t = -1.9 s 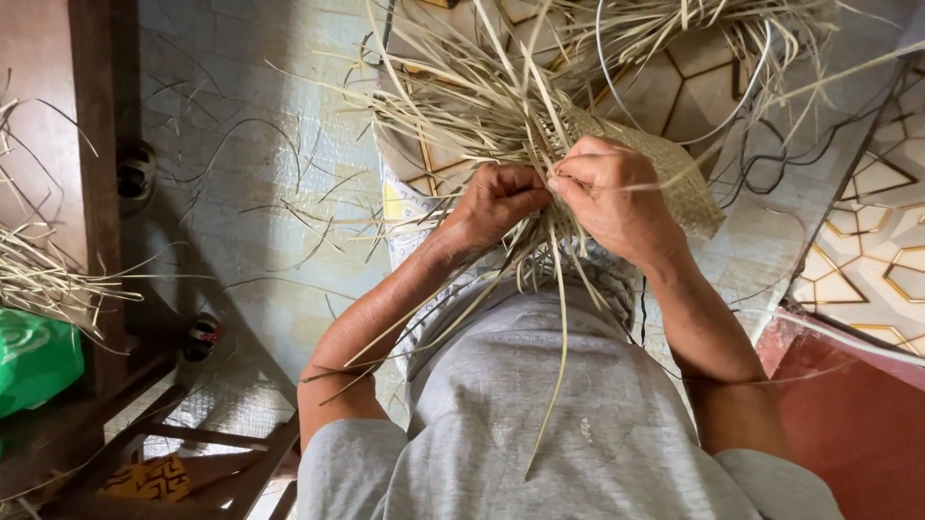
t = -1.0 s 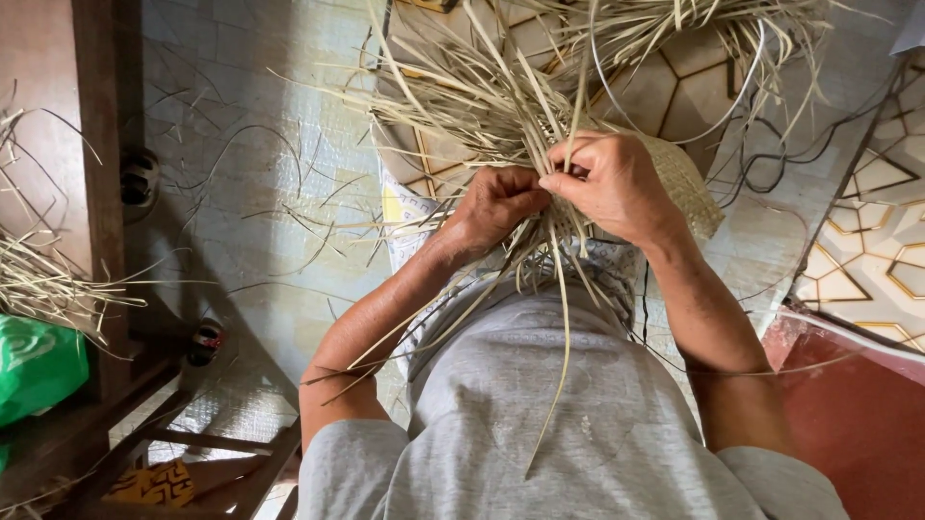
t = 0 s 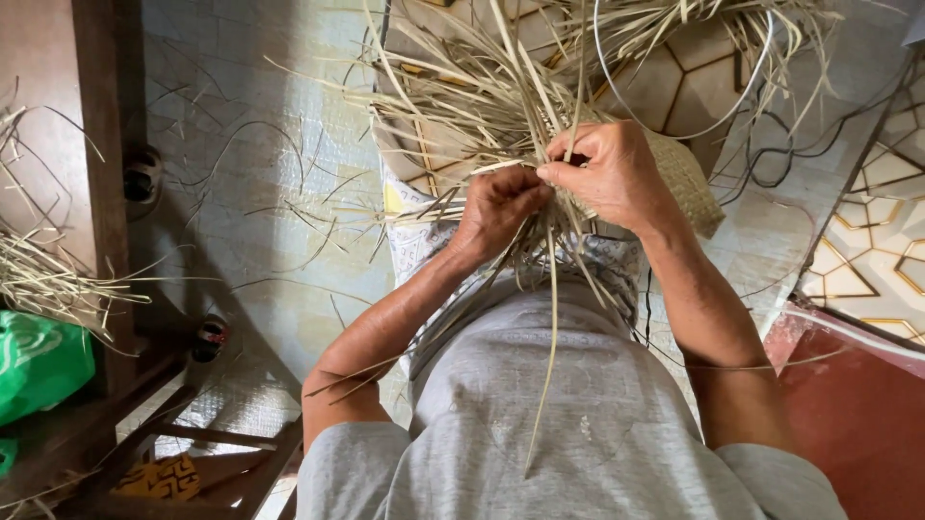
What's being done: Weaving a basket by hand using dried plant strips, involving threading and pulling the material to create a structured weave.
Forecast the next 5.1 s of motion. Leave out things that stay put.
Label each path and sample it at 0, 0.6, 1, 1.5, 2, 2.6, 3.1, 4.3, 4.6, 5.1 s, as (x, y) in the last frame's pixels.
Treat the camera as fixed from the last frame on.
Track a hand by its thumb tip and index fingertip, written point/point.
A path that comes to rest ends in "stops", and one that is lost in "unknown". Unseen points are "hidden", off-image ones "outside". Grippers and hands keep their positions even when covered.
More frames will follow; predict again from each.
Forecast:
left hand: (550, 193)/(550, 195) (545, 189)/(547, 187) (553, 185)/(547, 167) (554, 193)/(550, 187) (555, 193)/(556, 187) (552, 198)/(551, 198) (557, 196)/(556, 198) (558, 193)/(549, 206) (563, 201)/(552, 207) (557, 194)/(543, 209)
right hand: (543, 171)/(550, 165) (556, 198)/(547, 201) (555, 196)/(552, 204) (554, 202)/(552, 207) (566, 194)/(559, 195) (546, 161)/(543, 169) (562, 163)/(555, 165) (572, 194)/(567, 192) (565, 168)/(551, 174) (567, 178)/(563, 172)

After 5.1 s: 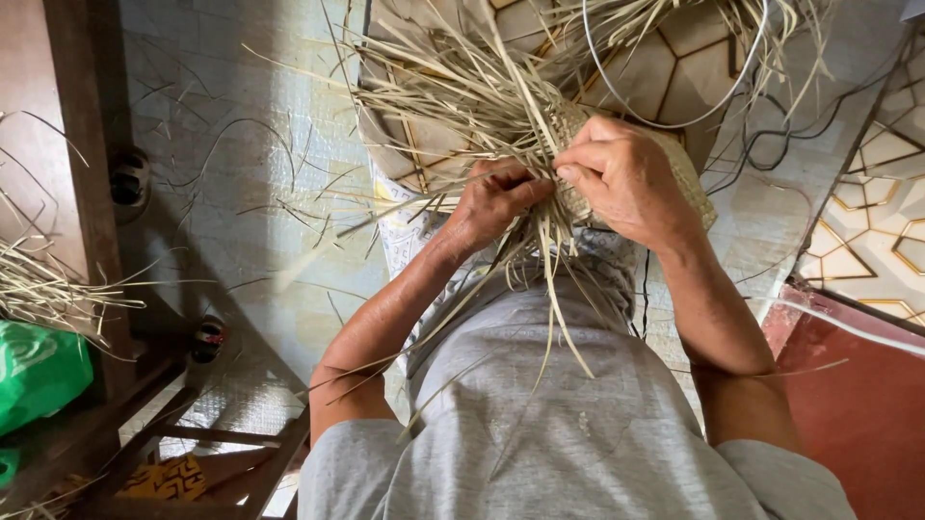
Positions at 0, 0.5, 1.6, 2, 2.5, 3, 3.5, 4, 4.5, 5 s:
left hand: (553, 188)/(539, 204) (556, 185)/(545, 205) (560, 184)/(547, 183) (555, 183)/(543, 187) (556, 179)/(543, 167) (560, 176)/(549, 189) stops
right hand: (564, 172)/(559, 166) (562, 201)/(556, 200) (561, 165)/(557, 155) (553, 167)/(549, 157) (558, 175)/(557, 170) (559, 171)/(550, 130) (607, 162)/(598, 102) (643, 184)/(641, 159) (551, 165)/(551, 165) (571, 211)/(580, 222)

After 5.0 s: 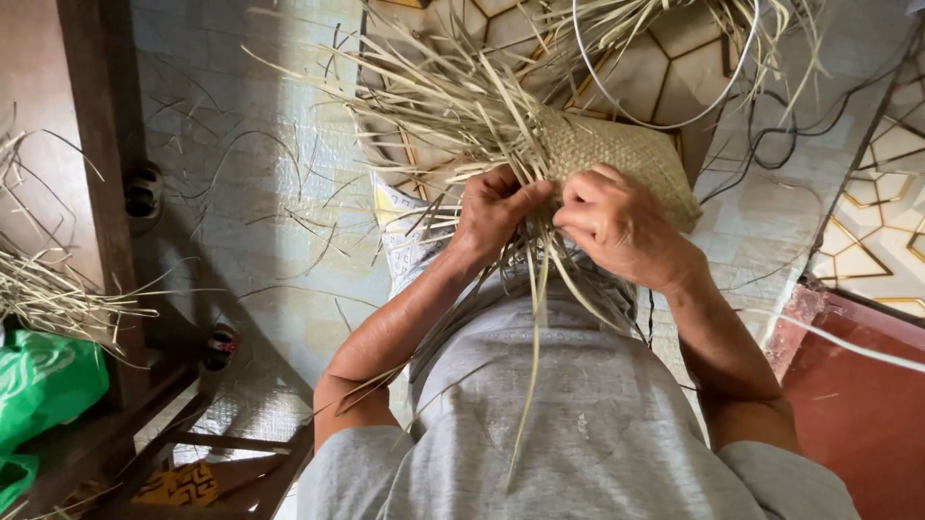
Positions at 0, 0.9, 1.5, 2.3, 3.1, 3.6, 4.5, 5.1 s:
partly woven straw basket: (585, 162) (581, 137) (584, 145) (580, 145) (569, 148) stops
left hand: (559, 187)/(542, 200) (549, 175)/(537, 174) (550, 168)/(539, 159) (525, 185)/(524, 170) (520, 203)/(517, 189) (519, 197)/(519, 187) (522, 188)/(520, 180) (521, 186)/(521, 184)
right hand: (567, 215)/(577, 226) (552, 167)/(542, 159) (579, 283)/(588, 280) (561, 186)/(559, 140) (535, 190)/(534, 153) (526, 183)/(523, 179) (514, 188)/(522, 184) (537, 187)/(524, 187)

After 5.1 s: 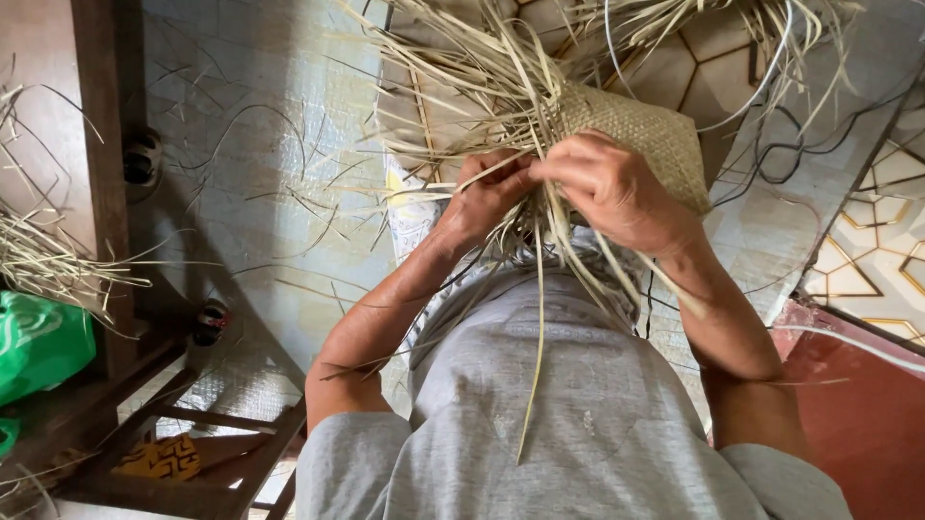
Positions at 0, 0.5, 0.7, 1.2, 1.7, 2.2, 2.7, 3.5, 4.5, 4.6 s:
left hand: (540, 175)/(541, 174) (540, 175)/(541, 169) (542, 187)/(541, 177) (543, 182)/(535, 184) (546, 180)/(543, 174) (541, 176)/(541, 183) (546, 175)/(538, 195) stops
right hand: (557, 178)/(543, 177) (553, 181)/(543, 177) (551, 175)/(544, 174) (547, 175)/(542, 156) (543, 163)/(539, 160) (547, 189)/(551, 188) (555, 199)/(543, 171) (555, 186)/(557, 177) (554, 162)/(547, 160) (544, 166)/(544, 159)

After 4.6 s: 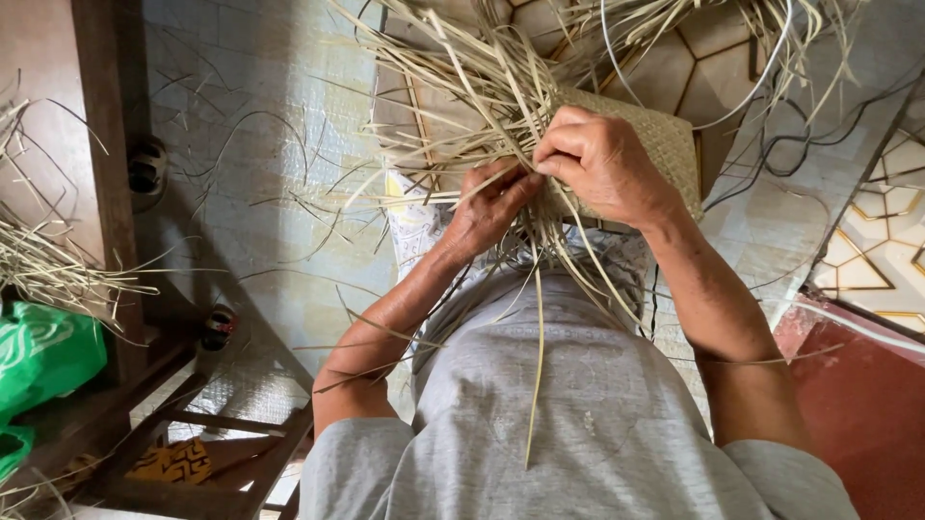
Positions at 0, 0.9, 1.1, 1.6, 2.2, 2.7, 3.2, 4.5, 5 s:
left hand: (542, 184)/(537, 193) (547, 192)/(546, 184) (558, 194)/(555, 193) (559, 189)/(550, 199) (556, 184)/(546, 189) (558, 194)/(548, 202) (549, 195)/(541, 181) (545, 174)/(534, 181) (534, 201)/(527, 192)
right hand: (541, 168)/(540, 161) (554, 183)/(556, 183) (538, 163)/(541, 169) (560, 169)/(545, 166) (553, 204)/(554, 199) (555, 208)/(559, 189) (553, 196)/(550, 177) (558, 205)/(571, 187) (559, 197)/(569, 182)

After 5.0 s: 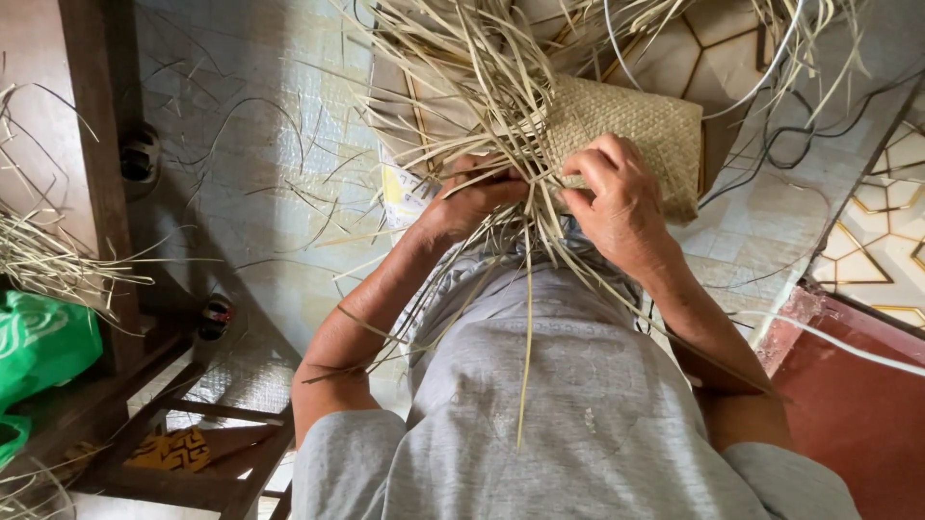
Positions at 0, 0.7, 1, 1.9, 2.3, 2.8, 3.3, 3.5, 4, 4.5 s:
left hand: (534, 195)/(527, 186) (540, 191)/(533, 186) (538, 191)/(532, 192) (538, 178)/(539, 186) (547, 189)/(539, 197) (537, 177)/(534, 190) (545, 176)/(536, 189) (545, 177)/(534, 189) (550, 188)/(535, 201) (551, 175)/(533, 197)
right hand: (560, 191)/(570, 176) (534, 177)/(538, 171) (529, 175)/(528, 160) (539, 190)/(539, 189) (537, 157)/(527, 157) (537, 162)/(534, 154) (558, 188)/(541, 184) (553, 186)/(543, 183) (542, 154)/(540, 151) (562, 184)/(548, 179)

